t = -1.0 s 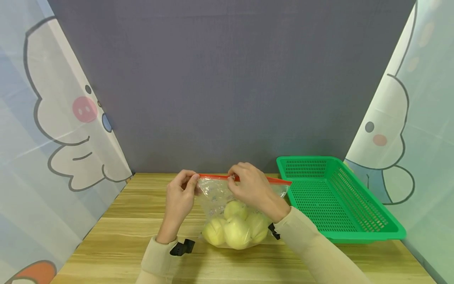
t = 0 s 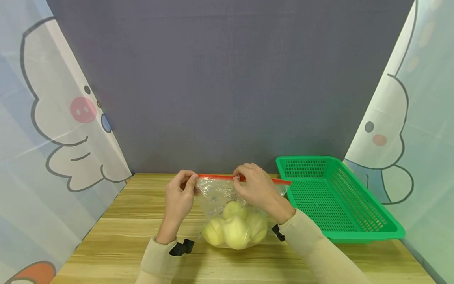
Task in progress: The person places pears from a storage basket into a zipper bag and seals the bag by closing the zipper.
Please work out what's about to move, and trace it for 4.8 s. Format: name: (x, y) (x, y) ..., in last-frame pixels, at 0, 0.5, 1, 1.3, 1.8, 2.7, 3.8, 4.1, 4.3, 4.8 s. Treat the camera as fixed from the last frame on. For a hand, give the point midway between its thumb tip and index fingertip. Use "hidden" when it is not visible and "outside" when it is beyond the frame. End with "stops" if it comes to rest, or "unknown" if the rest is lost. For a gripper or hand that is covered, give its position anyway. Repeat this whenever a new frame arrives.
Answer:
right hand: (234, 183) (236, 182) (239, 183) (240, 183) (242, 183) (248, 183) (254, 183) (255, 182) (256, 182) (259, 182)

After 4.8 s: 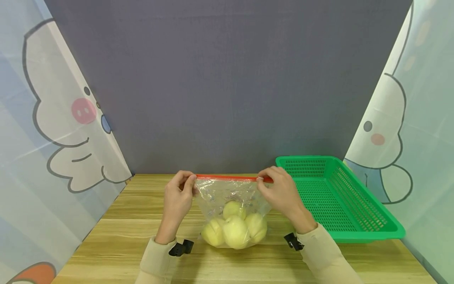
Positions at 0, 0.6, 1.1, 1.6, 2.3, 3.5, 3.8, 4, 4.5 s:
right hand: (259, 182) (262, 182) (265, 182) (267, 183) (270, 182) (276, 182) (277, 182) stops

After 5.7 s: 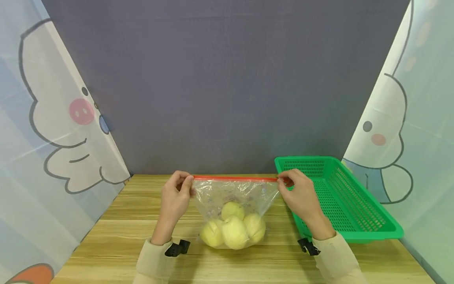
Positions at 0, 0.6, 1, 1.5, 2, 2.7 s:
clear zipper bag of pears with red seal: (233, 215) (233, 216) (232, 217) (234, 211) (236, 184) hidden
left hand: (191, 181) (203, 184) (208, 188) (209, 178) (212, 156) unknown
right hand: (279, 183) (271, 187) (268, 188) (268, 178) (268, 159) unknown

